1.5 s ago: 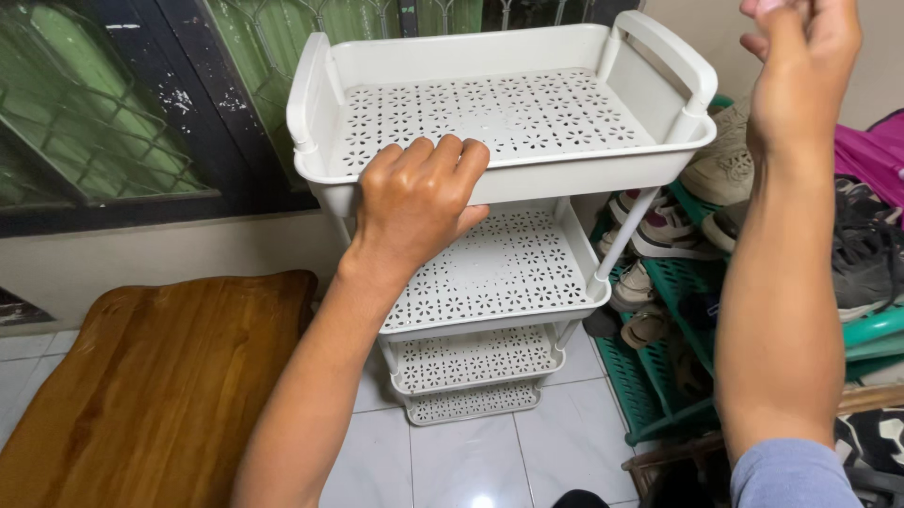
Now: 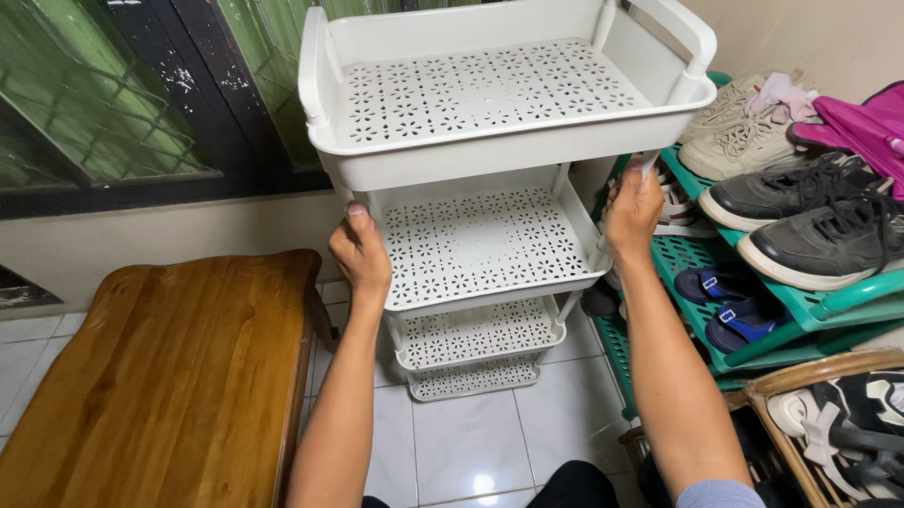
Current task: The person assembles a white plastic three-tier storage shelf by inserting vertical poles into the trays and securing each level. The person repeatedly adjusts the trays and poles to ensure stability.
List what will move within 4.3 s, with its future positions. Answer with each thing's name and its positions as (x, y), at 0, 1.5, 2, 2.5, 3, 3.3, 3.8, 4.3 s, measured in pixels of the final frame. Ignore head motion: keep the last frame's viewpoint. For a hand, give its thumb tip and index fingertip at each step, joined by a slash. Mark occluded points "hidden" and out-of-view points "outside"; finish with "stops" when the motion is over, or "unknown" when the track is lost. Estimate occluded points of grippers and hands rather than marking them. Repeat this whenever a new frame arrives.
left hand: (358, 209)/(375, 237) (365, 299)/(381, 285) (399, 324)/(390, 311) (380, 305)/(374, 292) (390, 314)/(386, 311) (391, 314)/(392, 313) (392, 317)/(392, 319) (385, 297)/(347, 274)
right hand: (636, 162)/(620, 176) (601, 258)/(580, 247) (595, 283)/(582, 265) (566, 314)/(563, 309) (571, 297)/(566, 298) (571, 293)/(566, 293) (571, 295)/(566, 291) (619, 265)/(623, 246)

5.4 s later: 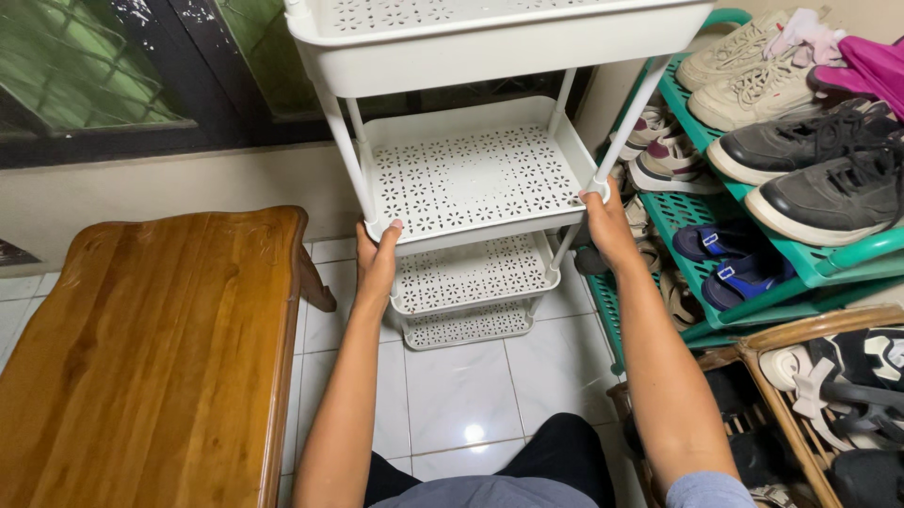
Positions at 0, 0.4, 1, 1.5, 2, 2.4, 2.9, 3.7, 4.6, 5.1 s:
left hand: (395, 223)/(381, 213) (376, 216)/(370, 208) (379, 206)/(335, 206) (407, 191)/(381, 163) (431, 228)/(407, 197) (408, 208)/(396, 181) (395, 195)/(386, 173) (396, 217)/(396, 197) (399, 240)/(395, 223) (376, 218)/(380, 205)
right hand: (586, 193)/(591, 171) (583, 205)/(586, 196) (549, 248)/(584, 215) (478, 319)/(536, 264) (612, 199)/(616, 181) (582, 208)/(559, 204) (564, 210)/(555, 196) (569, 200)/(554, 182) (558, 193)/(542, 203) (549, 207)/(529, 213)

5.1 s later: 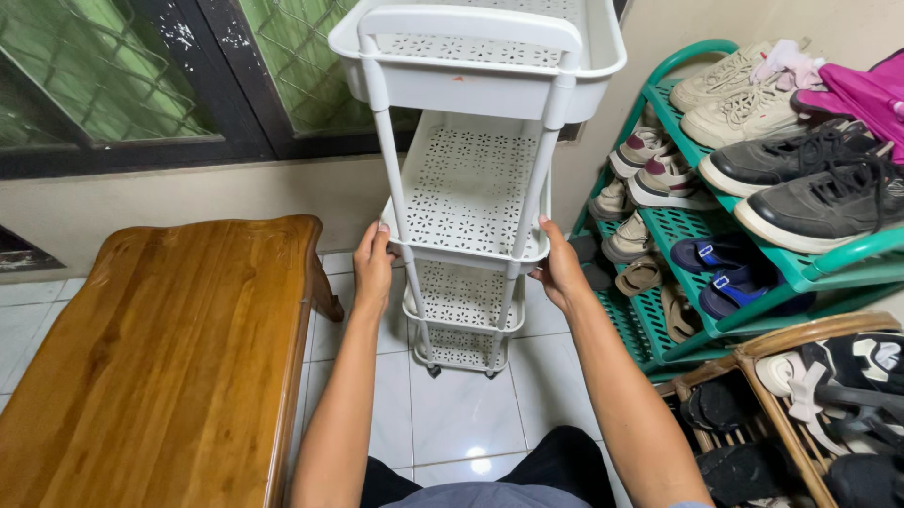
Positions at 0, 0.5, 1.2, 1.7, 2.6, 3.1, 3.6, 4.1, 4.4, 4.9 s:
left hand: (383, 229)/(386, 218) (366, 206)/(365, 205) (444, 249)/(397, 238) (394, 222)/(377, 204) (407, 271)/(359, 240) (439, 266)/(436, 249) (436, 270)/(424, 242) (437, 269)/(429, 243) (436, 268)/(428, 242) (454, 278)/(433, 239)
right hand: (543, 221)/(525, 228) (522, 233)/(511, 243) (539, 202)/(529, 213) (509, 226)/(504, 235) (585, 209)/(631, 191) (530, 246)/(553, 228) (517, 250)/(540, 234) (522, 251)/(544, 231) (565, 227)/(592, 208) (597, 194)/(586, 186)

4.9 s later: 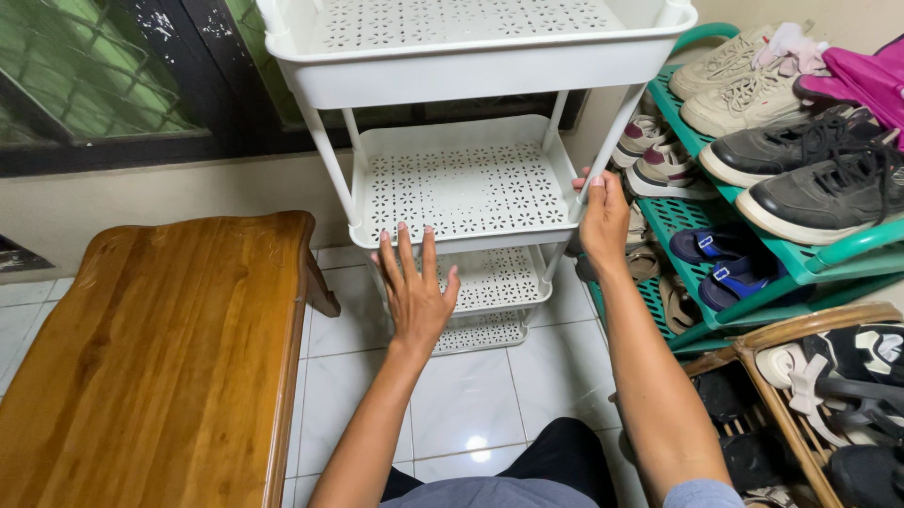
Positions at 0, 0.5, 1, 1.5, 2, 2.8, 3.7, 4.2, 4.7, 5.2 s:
white plastic tiered storage cart: (466, 186) (467, 183) (463, 181) (465, 182) (481, 180) (482, 175) (479, 180) (482, 181) (472, 179) (462, 180)
left hand: (451, 269)/(428, 229) (413, 243)/(379, 187) (466, 272)/(432, 226) (502, 298)/(471, 246) (470, 275)/(423, 215) (458, 254)/(434, 239) (459, 274)/(423, 239) (467, 277)/(461, 292) (444, 275)/(442, 294) (445, 285)/(411, 275)
right hand: (597, 179)/(586, 171) (551, 230)/(548, 223) (611, 180)/(610, 168) (589, 170)/(581, 160) (557, 223)/(570, 209) (547, 222)/(552, 209) (551, 220)/(555, 206) (551, 222)/(555, 206) (531, 230)/(540, 227) (537, 232)/(540, 218)

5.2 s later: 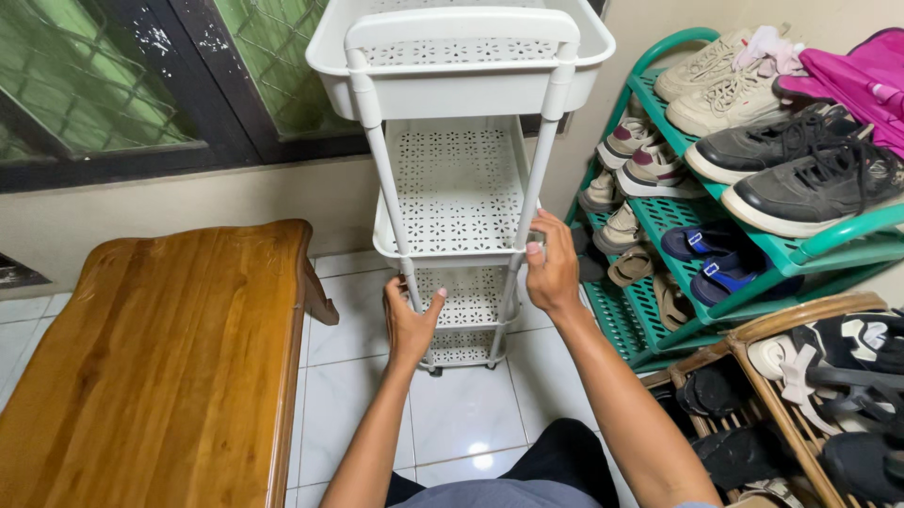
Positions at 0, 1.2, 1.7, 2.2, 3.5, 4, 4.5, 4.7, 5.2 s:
left hand: (441, 291)/(407, 282) (416, 249)/(356, 238) (393, 225)/(345, 203) (489, 296)/(446, 255) (428, 280)/(392, 241) (436, 271)/(391, 243) (413, 264)/(379, 233) (400, 256)/(369, 221) (405, 247)/(361, 218)
right hand: (529, 237)/(531, 224) (534, 218)/(523, 207) (510, 245)/(515, 220) (524, 244)/(536, 194) (474, 254)/(505, 221) (516, 222)/(537, 194) (514, 240)/(541, 213) (507, 248)/(535, 221) (525, 235)/(552, 206)

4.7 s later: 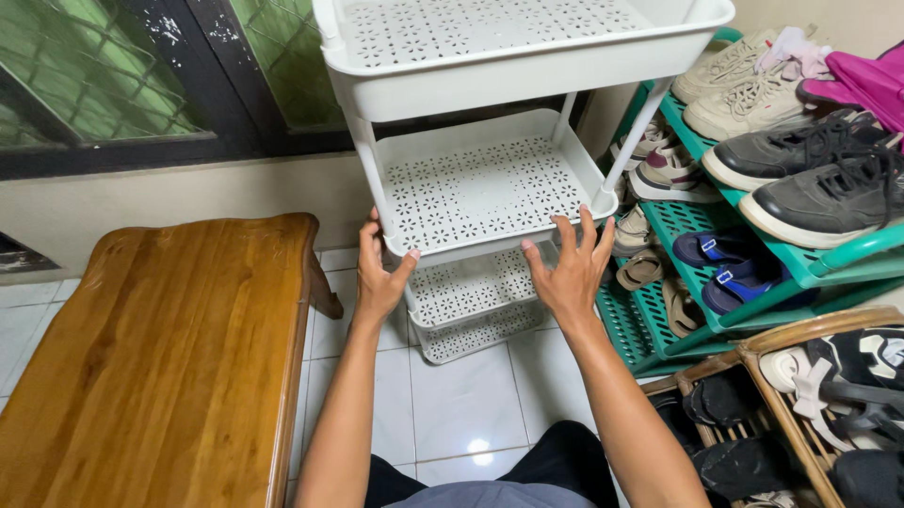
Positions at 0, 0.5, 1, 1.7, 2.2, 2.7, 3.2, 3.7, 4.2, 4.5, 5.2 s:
left hand: (416, 253)/(385, 217) (421, 244)/(376, 214) (412, 240)/(377, 215) (400, 240)/(369, 215) (393, 221)/(357, 196) (371, 196)/(373, 184) (362, 195)/(366, 187) (366, 201)/(369, 194) (435, 241)/(401, 214) (467, 271)/(449, 232) (468, 274)/(449, 235)
right hand: (525, 245)/(555, 218) (543, 232)/(572, 203) (583, 205)/(614, 182) (575, 212)/(612, 192) (619, 177)/(619, 162) (617, 169)/(610, 160) (611, 179)/(606, 168) (610, 172)/(604, 163) (559, 218)/(602, 183) (515, 253)/(533, 217) (511, 262)/(527, 221)

